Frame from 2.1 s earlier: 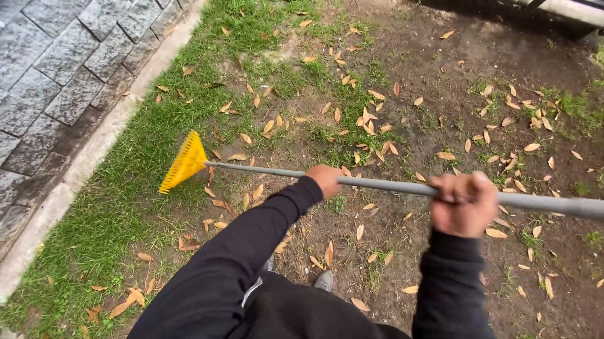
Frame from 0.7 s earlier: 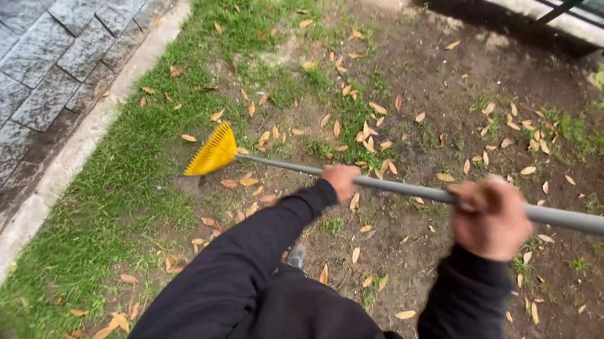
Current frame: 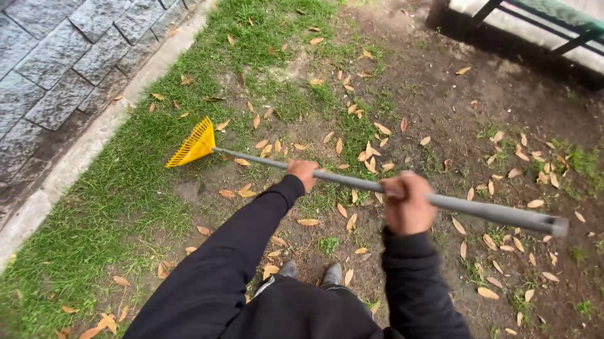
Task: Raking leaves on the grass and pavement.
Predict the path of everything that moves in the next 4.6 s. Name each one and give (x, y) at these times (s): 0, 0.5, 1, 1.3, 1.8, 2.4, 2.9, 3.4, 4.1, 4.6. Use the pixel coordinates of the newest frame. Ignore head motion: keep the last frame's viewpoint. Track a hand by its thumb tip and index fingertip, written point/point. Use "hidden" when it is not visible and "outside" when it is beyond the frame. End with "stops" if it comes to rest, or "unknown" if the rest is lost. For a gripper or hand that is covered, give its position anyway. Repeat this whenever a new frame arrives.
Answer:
yellow leaf rake with gray handle: (316, 173) (336, 161) (327, 157) (299, 133) (269, 128) (260, 86) (246, 81) (133, 78) (123, 166) (174, 110)
left hand: (318, 178)/(314, 179) (354, 169)/(351, 167) (346, 169)/(342, 167) (314, 145)/(312, 144) (273, 141)/(267, 137) (268, 103)/(261, 97) (279, 85)/(275, 85) (115, 50)/(135, 66) (81, 181)/(99, 184) (100, 153)/(141, 164)
right hand: (408, 172)/(408, 191) (498, 153)/(488, 179) (467, 146)/(461, 173) (432, 123)/(424, 150) (329, 128)/(330, 143) (323, 42)/(317, 60) (294, 51)/(294, 69) (348, 102)/(346, 93) (316, 104)/(311, 104) (290, 77)/(285, 77)

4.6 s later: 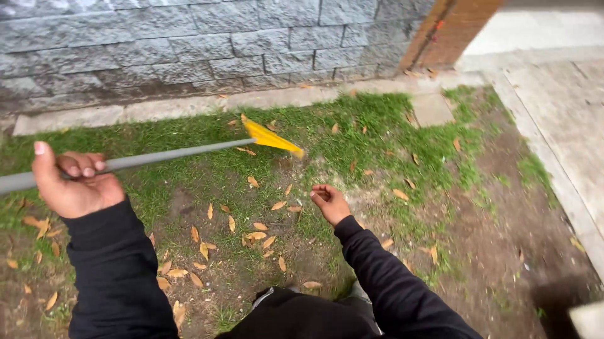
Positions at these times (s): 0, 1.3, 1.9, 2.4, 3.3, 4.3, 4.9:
yellow leaf rake with gray handle: (151, 157) (365, 193) (437, 153) (473, 138) (504, 111) (524, 95) (502, 100)
left hand: (34, 155)/(67, 179) (317, 203)/(331, 218) (402, 137)/(411, 155) (479, 126)/(484, 130) (527, 79)/(526, 94) (549, 35)/(545, 62) (536, 62)/(538, 80)
right hand: (312, 194)/(313, 189) (368, 190)/(371, 187) (428, 164)/(427, 161) (459, 147)/(463, 144) (481, 128)/(479, 127) (478, 117)/(475, 121) (463, 119)/(466, 123)

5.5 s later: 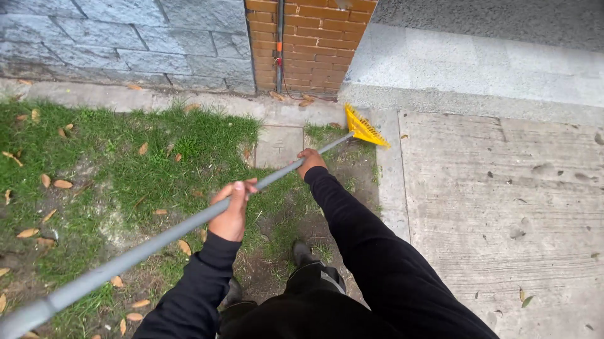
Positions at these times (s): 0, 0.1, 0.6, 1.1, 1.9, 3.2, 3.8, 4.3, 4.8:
yellow leaf rake with gray handle: (288, 169) (292, 168) (276, 162) (215, 169) (144, 184) (170, 175) (155, 165) (62, 193) (92, 200)
left hand: (234, 185)/(246, 197) (257, 184)/(266, 193) (198, 185)/(214, 204) (119, 205)/(155, 222) outside/(29, 256) (32, 204)/(65, 225) (7, 193)/(35, 215) outside outside
right hand: (290, 160)/(300, 158) (289, 160)/(299, 159) (270, 159)/(279, 163) (212, 178)/(222, 179) (157, 180)/(173, 183) (173, 173)/(190, 176) (167, 170)/(179, 174) (68, 209)/(71, 205) (119, 194)/(138, 200)

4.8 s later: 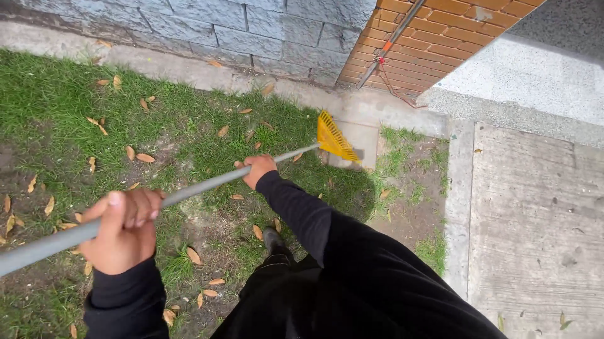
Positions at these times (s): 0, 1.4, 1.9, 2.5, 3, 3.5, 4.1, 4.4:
yellow leaf rake with gray handle: (243, 171) (260, 186) (295, 190) (373, 190) (444, 182) (448, 200) (475, 199) (454, 202)
left hand: (108, 195)/(127, 231) (158, 214)/(162, 241) (226, 190)/(228, 209) (302, 161)/(295, 190) (432, 191)/(432, 193) (449, 197)/(419, 219) (454, 222)/(457, 221) (437, 225)/(436, 230)
right hand: (236, 165)/(250, 174) (258, 177)/(267, 182) (298, 189)/(310, 179) (353, 176)/(356, 187) (423, 173)/(445, 167) (407, 182)/(416, 197) (444, 183)/(465, 176) (427, 196)/(432, 189)

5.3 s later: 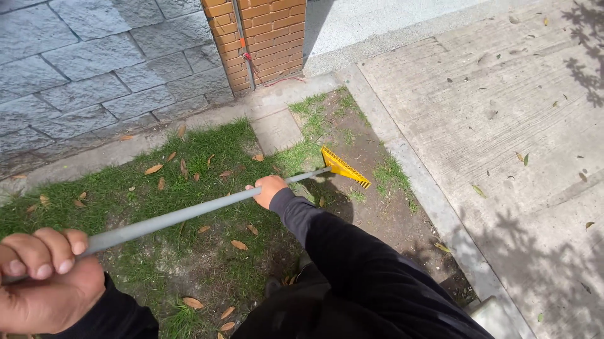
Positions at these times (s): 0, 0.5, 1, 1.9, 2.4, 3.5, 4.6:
yellow leaf rake with gray handle: (255, 191) (268, 175) (244, 191) (211, 213) (137, 224) (250, 221) (314, 254)
left hand: outside/(39, 285) (121, 248)/(155, 263) (30, 297)/(76, 293) (66, 261)/(78, 286) outside (118, 221)/(122, 256) (153, 272)/(167, 273)
right hand: (248, 187)/(264, 197) (269, 178)/(275, 172) (237, 188)/(257, 194) (223, 206)/(240, 208) (132, 226)/(142, 223) (253, 210)/(266, 218) (307, 229)/(314, 244)

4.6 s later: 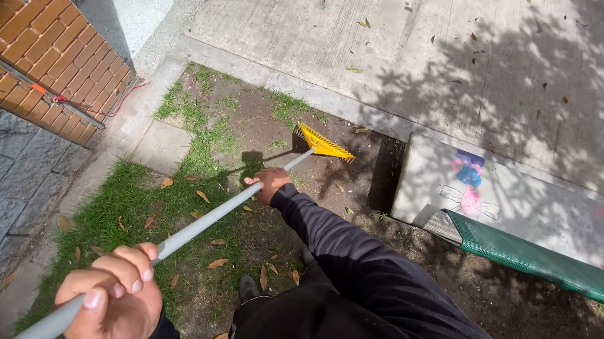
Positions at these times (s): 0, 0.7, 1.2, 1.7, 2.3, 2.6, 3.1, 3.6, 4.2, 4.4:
yellow leaf rake with gray handle: (257, 186) (307, 179) (336, 177) (302, 228) (285, 324) (268, 337) outside outside outside outside
left hand: (97, 296)/(120, 290) (200, 215)/(227, 246) (307, 214)/(314, 219) (217, 305)/(228, 323) outside outside outside outside outside outside
right hand: (245, 181)/(261, 188) (285, 186)/(296, 190) (333, 175)/(333, 163) (303, 222)/(298, 214) (276, 301)/(279, 287) (272, 300)/(272, 294) outside outside outside outside

